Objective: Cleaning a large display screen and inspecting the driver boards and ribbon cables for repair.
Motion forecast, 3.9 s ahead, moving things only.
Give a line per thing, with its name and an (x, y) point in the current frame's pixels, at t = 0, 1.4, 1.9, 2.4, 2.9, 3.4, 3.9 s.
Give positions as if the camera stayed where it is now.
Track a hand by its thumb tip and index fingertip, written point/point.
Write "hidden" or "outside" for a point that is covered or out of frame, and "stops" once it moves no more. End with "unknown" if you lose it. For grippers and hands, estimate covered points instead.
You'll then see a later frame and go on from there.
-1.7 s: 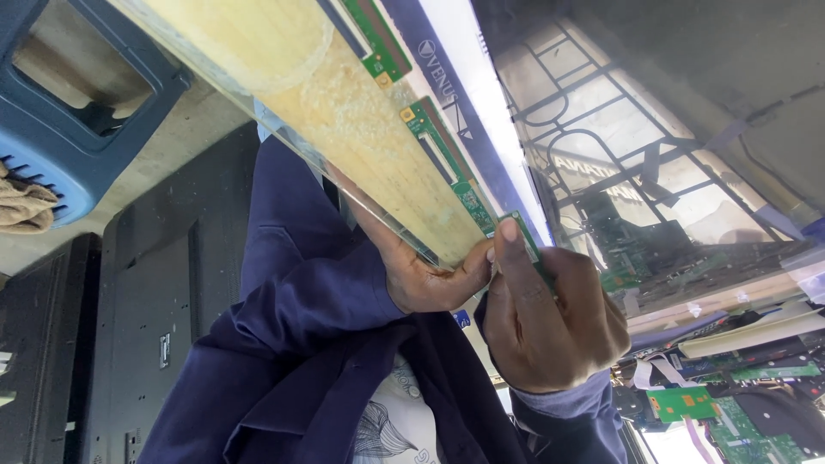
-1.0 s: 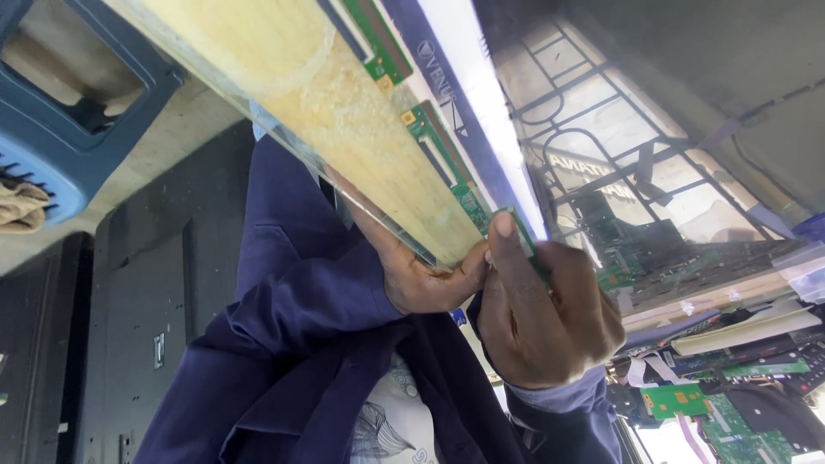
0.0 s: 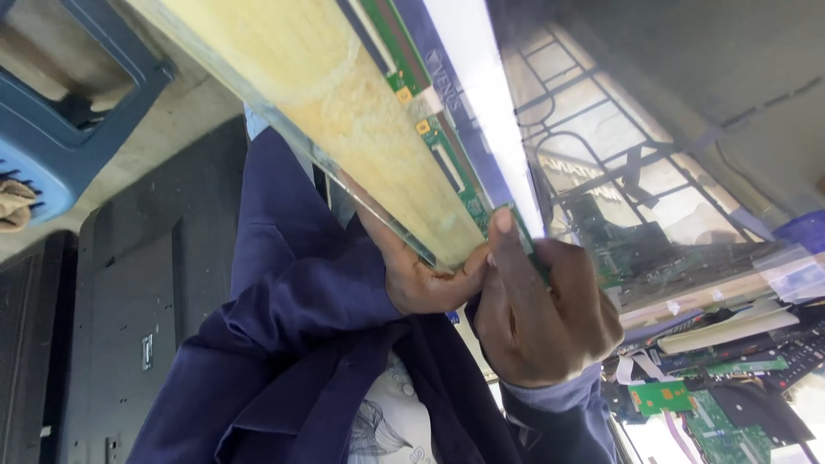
narrow green circuit board strip: (535, 258) (536, 245) (537, 249) (559, 267) (487, 335) (506, 365) (637, 458)
left hand: (495, 237)/(358, 186) (476, 226)/(358, 182) (493, 234)/(376, 183) (471, 235)/(495, 250) (471, 223)/(360, 162) (494, 236)/(354, 164) (451, 306)/(339, 226)
right hand: (524, 238)/(501, 233) (534, 239)/(499, 222) (529, 241)/(504, 217) (546, 239)/(544, 220) (507, 267)/(506, 250) (552, 307)/(514, 286) (649, 457)/(579, 393)

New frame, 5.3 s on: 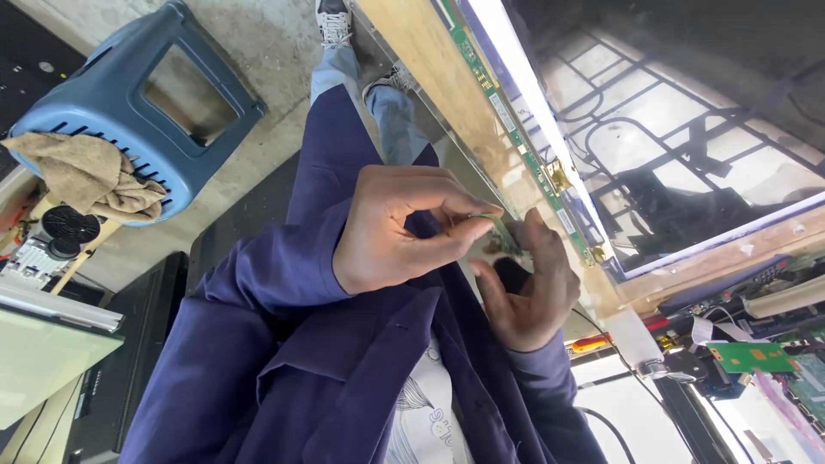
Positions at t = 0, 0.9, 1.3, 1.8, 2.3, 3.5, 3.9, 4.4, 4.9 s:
narrow green circuit board strip: (512, 241) (483, 250) (476, 248) (473, 244) (475, 245) (552, 129) (555, 120) (550, 119) (546, 112)
left hand: (489, 222)/(497, 213) (478, 241)/(478, 214) (469, 231)/(460, 218) (470, 235)/(462, 215) (471, 223)/(471, 204) (467, 135)/(522, 140) (476, 141)/(512, 121) (491, 150)/(530, 151) (475, 139)/(509, 125)
right hand: (459, 264)/(520, 213) (496, 262)/(487, 226) (494, 258)/(478, 227) (491, 251)/(470, 220) (498, 246)/(479, 215) (550, 129)/(517, 107) (539, 123)/(524, 103) (530, 119)/(518, 100) (526, 114)/(511, 93)

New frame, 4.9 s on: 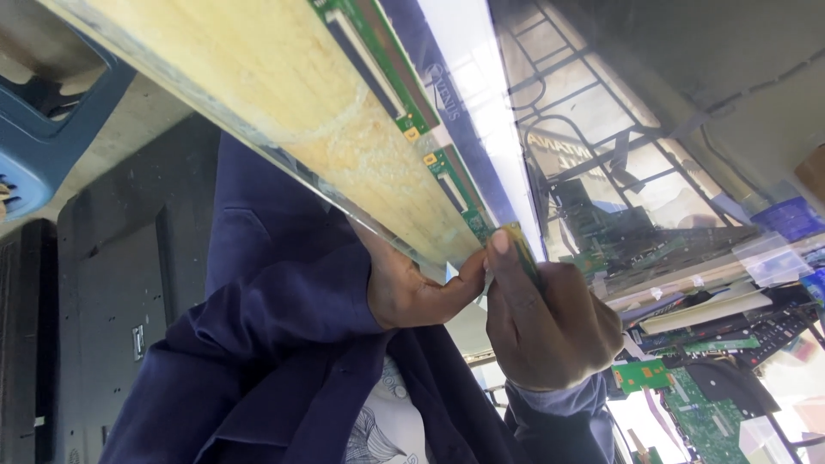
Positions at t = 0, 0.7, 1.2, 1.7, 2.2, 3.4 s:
left hand: (434, 207)/(471, 192) (427, 198)/(479, 201) (417, 197)/(474, 195) (419, 200)/(474, 204) (449, 225)/(485, 232) (478, 234)/(449, 166)
right hand: (507, 248)/(498, 244) (498, 243)/(501, 240) (499, 240)/(494, 242) (503, 242)/(495, 239) (546, 260)/(514, 252) (538, 258)/(505, 247)

